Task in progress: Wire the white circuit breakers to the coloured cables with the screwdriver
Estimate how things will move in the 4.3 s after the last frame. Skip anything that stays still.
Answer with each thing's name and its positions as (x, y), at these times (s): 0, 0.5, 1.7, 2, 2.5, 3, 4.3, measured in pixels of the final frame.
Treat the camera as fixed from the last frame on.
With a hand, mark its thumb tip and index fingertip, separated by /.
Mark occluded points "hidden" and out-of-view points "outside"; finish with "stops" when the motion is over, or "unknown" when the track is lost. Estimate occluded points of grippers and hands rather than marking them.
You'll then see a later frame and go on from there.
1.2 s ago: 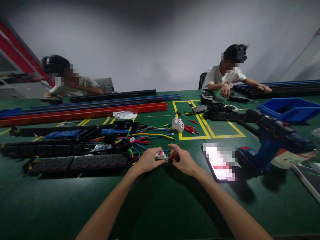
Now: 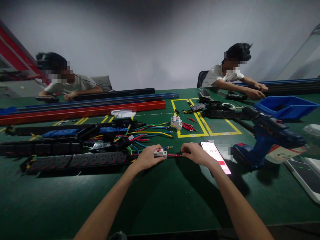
left hand: (165, 158)/(163, 153) (165, 158)/(164, 152) (165, 158)/(164, 152) (165, 157)/(165, 151) (166, 157)/(166, 147) (166, 157)/(168, 147) (165, 158)/(167, 151)

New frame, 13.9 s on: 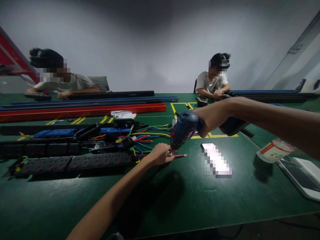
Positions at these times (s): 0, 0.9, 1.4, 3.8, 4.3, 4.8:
left hand: (174, 157)/(175, 152) (174, 156)/(175, 152) (174, 156)/(176, 153) (175, 158)/(176, 153) (188, 147)/(189, 141) (194, 147)/(195, 147)

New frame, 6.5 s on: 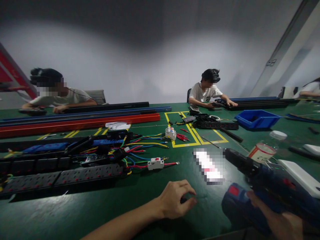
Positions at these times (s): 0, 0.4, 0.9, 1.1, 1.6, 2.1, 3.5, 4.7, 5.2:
blue cordless screwdriver: hidden hidden hidden hidden (260, 156) (260, 156) (260, 156) (253, 148) (252, 147)

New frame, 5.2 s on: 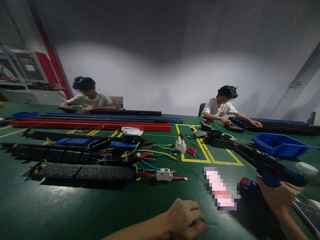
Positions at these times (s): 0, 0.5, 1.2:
blue cordless screwdriver: (272, 177) (273, 177) (265, 173)
left hand: (205, 230)/(203, 222) (183, 194)/(183, 197) (159, 172)/(165, 173)
right hand: (258, 174)/(267, 181) (261, 185)/(299, 186) (159, 193)/(155, 189)

